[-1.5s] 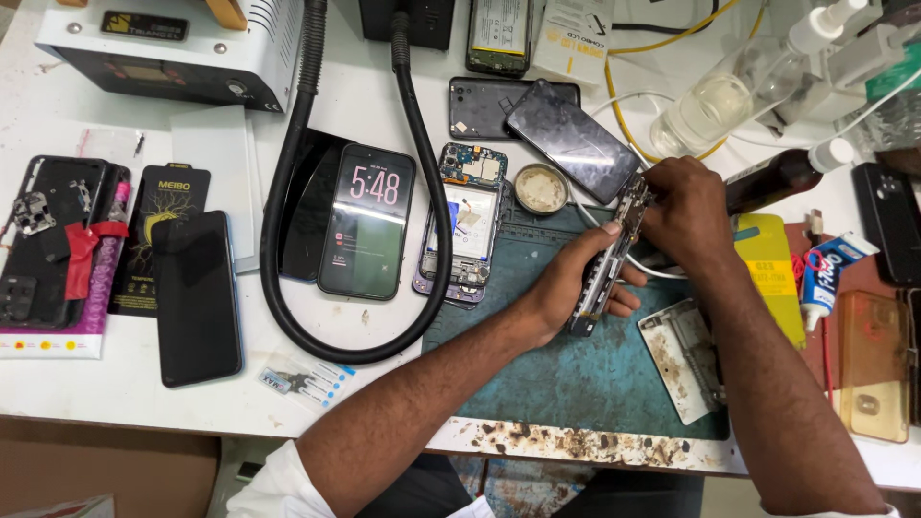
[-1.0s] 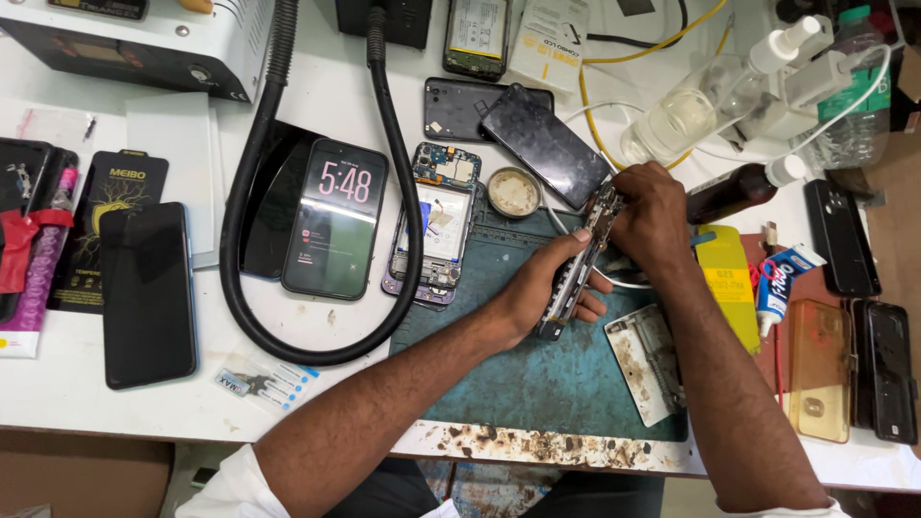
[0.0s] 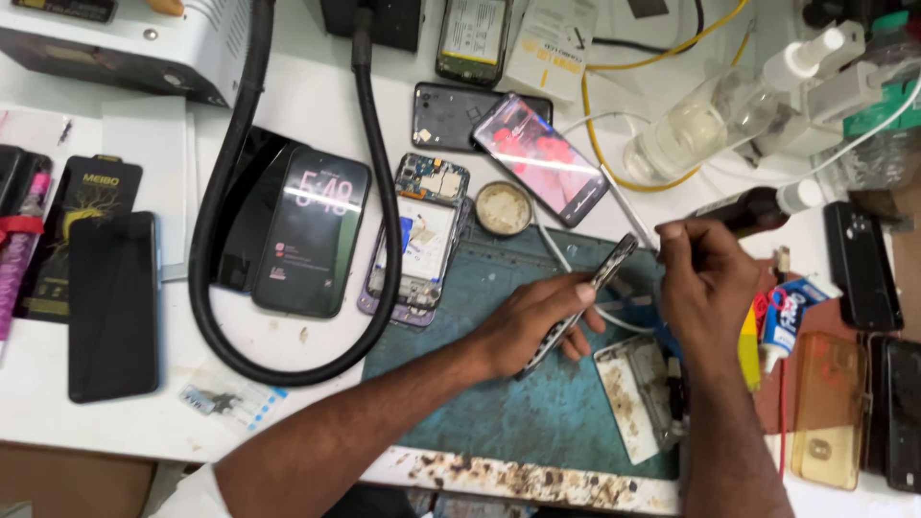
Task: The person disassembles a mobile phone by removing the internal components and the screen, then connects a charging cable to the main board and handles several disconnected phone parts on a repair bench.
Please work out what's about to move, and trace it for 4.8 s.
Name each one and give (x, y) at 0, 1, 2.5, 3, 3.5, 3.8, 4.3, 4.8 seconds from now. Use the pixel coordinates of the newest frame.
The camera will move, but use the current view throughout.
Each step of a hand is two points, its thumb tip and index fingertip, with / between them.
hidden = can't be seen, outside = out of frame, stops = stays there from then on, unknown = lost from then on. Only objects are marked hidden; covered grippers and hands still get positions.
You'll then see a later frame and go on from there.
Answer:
opened black phone with exposed battery: (578, 305) (580, 312) (512, 221) (504, 223) (490, 221) (476, 221) (476, 223) (521, 225)
white charging cable: (616, 319) (616, 319) (572, 302) (563, 304) (563, 299) (559, 297) (559, 297) (581, 315)
left hand: (585, 287)/(608, 287) (584, 296)/(607, 290) (452, 192)/(550, 206) (448, 194)/(522, 189) (448, 209)/(519, 194) (446, 227)/(513, 200) (448, 232)/(522, 212) (528, 230)/(529, 205)
right hand: (674, 226)/(666, 230) (687, 232)/(691, 232) (585, 313)/(599, 299) (582, 311)/(587, 295) (584, 306)/(580, 289) (578, 306)/(575, 289) (576, 306)/(576, 292) (555, 322)/(573, 261)

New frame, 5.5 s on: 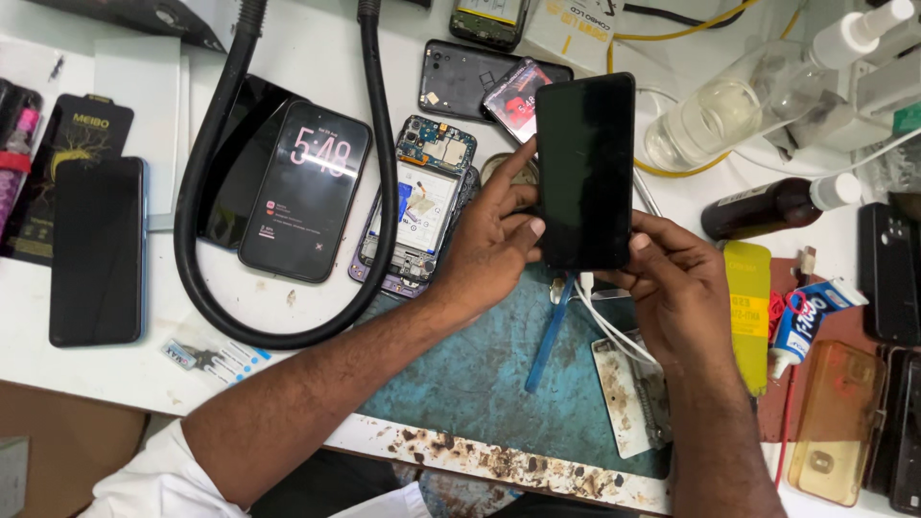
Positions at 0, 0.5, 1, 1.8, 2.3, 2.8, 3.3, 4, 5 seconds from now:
opened black phone with exposed battery: (584, 173) (588, 178) (586, 174) (607, 211) (636, 187) (581, 183) (596, 170) (592, 179) (591, 149)
white charging cable: (604, 324) (603, 328) (605, 322) (715, 312) (735, 308) (599, 327) (618, 317) (605, 328) (604, 319)
left hand: (538, 229)/(534, 140) (538, 229)/(534, 142) (537, 225)/(531, 136) (603, 259)/(559, 209) (618, 244)/(575, 183) (538, 223)/(534, 144) (553, 222)/(544, 134) (549, 228)/(546, 156) (547, 222)/(551, 170)
right hand: (640, 235)/(618, 216) (632, 237)/(613, 218) (634, 232)/(617, 210) (685, 234)/(664, 222) (705, 224)/(681, 210) (625, 244)/(609, 220) (635, 236)/(620, 212) (626, 248)/(616, 217) (612, 274)/(621, 210)

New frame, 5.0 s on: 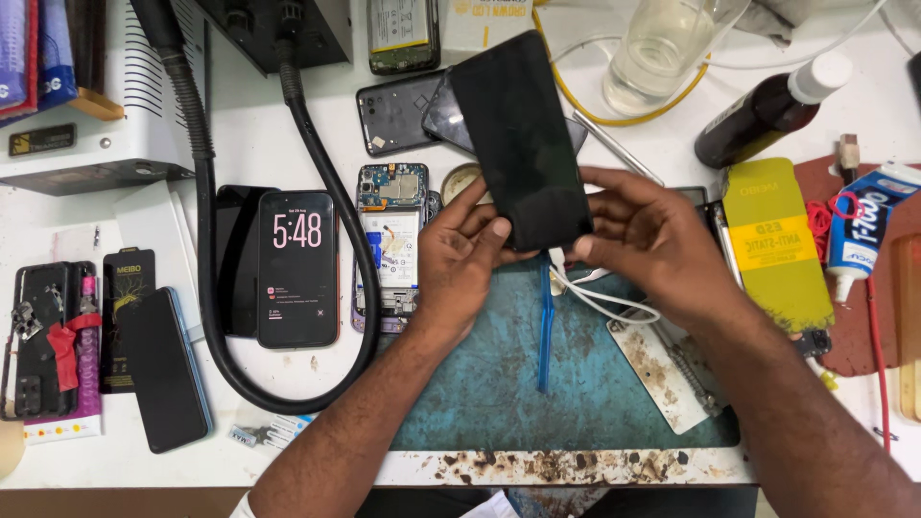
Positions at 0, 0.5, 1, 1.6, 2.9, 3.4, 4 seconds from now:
opened black phone with exposed battery: (520, 141) (424, 116) (455, 126) (433, 136) (566, 154) stops
white charging cable: (593, 295) (588, 243) (650, 211) (625, 185) (558, 287) (547, 289) (544, 290)
left hand: (508, 222)/(499, 171) (452, 197)/(427, 152) (474, 203)/(448, 158) (478, 204)/(434, 161) (540, 233)/(524, 169) (536, 234)/(520, 166) (534, 232)/(516, 167)
right hand: (580, 251)/(571, 186) (619, 246)/(567, 216) (609, 248)/(599, 195) (691, 172)/(682, 121) (609, 211)/(599, 160) (604, 211)/(593, 160) (603, 210)/(590, 160)

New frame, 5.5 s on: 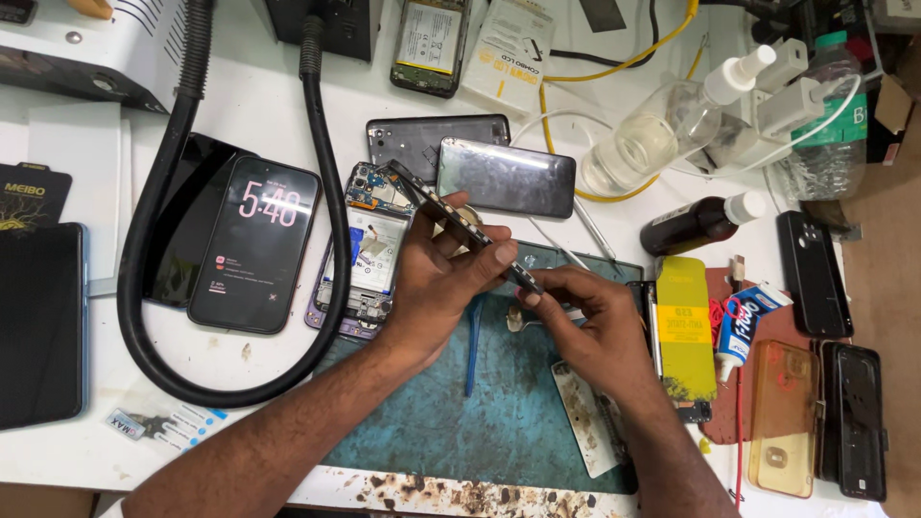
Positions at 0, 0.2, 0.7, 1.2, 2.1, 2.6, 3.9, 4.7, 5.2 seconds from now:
opened black phone with exposed battery: (463, 227) (462, 228) (450, 224) (458, 238) (508, 302) (510, 310) (520, 325) (511, 321) (504, 303)
white charging cable: (558, 245) (559, 248) (560, 251) (590, 228) stops
left hand: (502, 251)/(466, 200) (498, 247)/(464, 200) (482, 232)/(461, 214) (468, 234)/(456, 204) (479, 312)/(562, 304) (490, 331)/(553, 318) (514, 353)/(563, 303) (507, 336)/(546, 315) (481, 285)/(545, 329)
right hand: (533, 297)/(525, 281) (537, 295)/(531, 283) (526, 296)/(530, 287) (522, 302)/(531, 288) (560, 304)/(568, 293) (552, 310)/(562, 293) (554, 315)/(563, 295) (552, 318)/(562, 310) (578, 309)/(598, 296)

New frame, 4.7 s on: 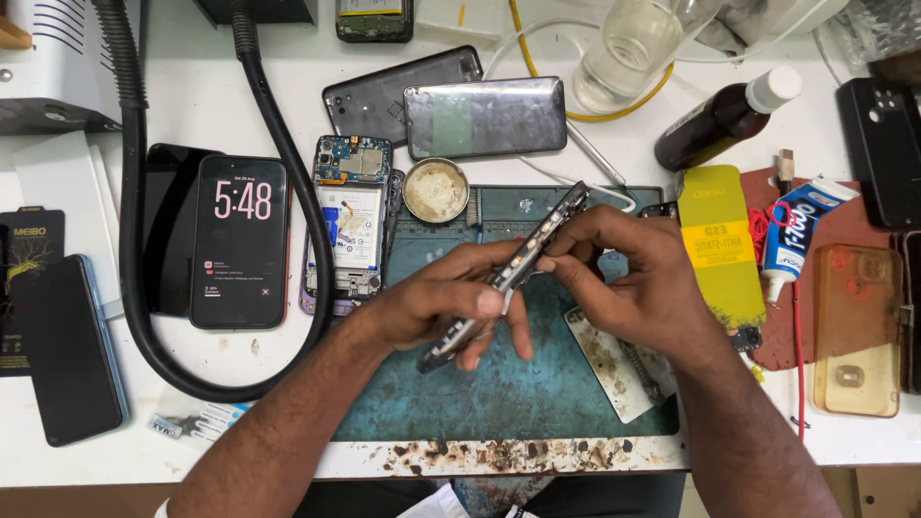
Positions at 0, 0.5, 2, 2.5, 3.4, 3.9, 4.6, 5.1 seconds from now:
opened black phone with exposed battery: (505, 276) (490, 259) (500, 267) (508, 274) (501, 275) (515, 286) (499, 275) (511, 276)
left hand: (491, 299)/(550, 260) (455, 247)/(545, 279) (465, 249)/(536, 308) (483, 276)/(503, 349) (460, 264)/(517, 333) (491, 298)/(536, 320) (453, 266)/(528, 326) (477, 288)/(540, 316)
right hand: (552, 265)/(561, 255) (577, 252)/(598, 234) (554, 249)/(565, 190) (560, 257)/(573, 224) (559, 261)/(572, 215) (570, 267)/(574, 239) (574, 284)/(570, 221) (573, 271)/(575, 232)

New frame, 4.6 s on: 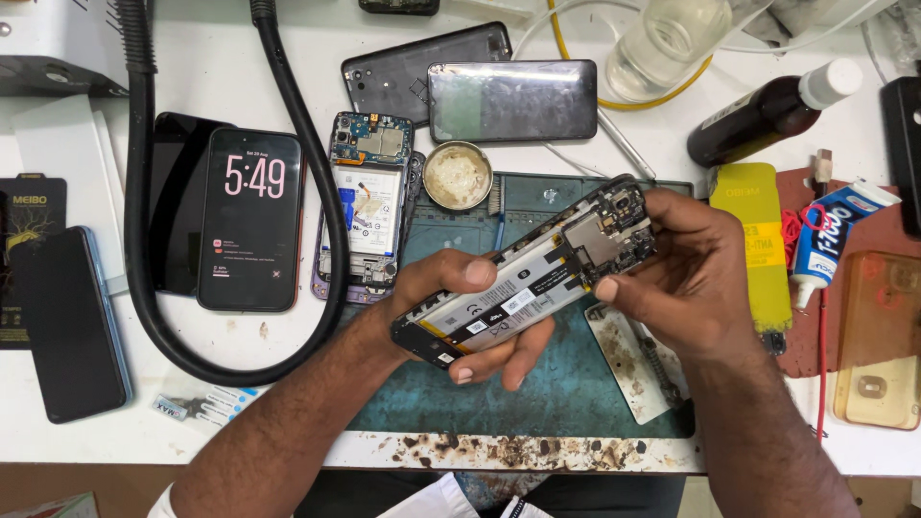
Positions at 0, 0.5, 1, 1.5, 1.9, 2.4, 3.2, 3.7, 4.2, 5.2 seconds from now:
opened black phone with exposed battery: (524, 273) (536, 274) (551, 287) (479, 195) (428, 159) (431, 170) (535, 258) (552, 206) stops
white charging cable: (583, 167) (583, 167) (583, 167) (583, 167) (583, 167) (613, 215) (625, 170) stops
left hand: (477, 262)/(552, 328) (503, 288)/(563, 317) (523, 310)/(590, 276) (456, 213)/(532, 233) (441, 174)/(431, 87) (406, 155)/(460, 121) (538, 308)/(564, 200) (558, 293)/(516, 156) (559, 292)/(518, 160) (561, 286)/(520, 148)
right hand: (603, 286)/(603, 218) (601, 272)/(606, 230) (597, 269)/(611, 237) (631, 198)/(647, 152) (746, 182)/(705, 150) (657, 244)/(663, 224) (577, 301)/(569, 215) (582, 259)/(588, 236) (582, 261)/(587, 228) (581, 255)/(582, 223)

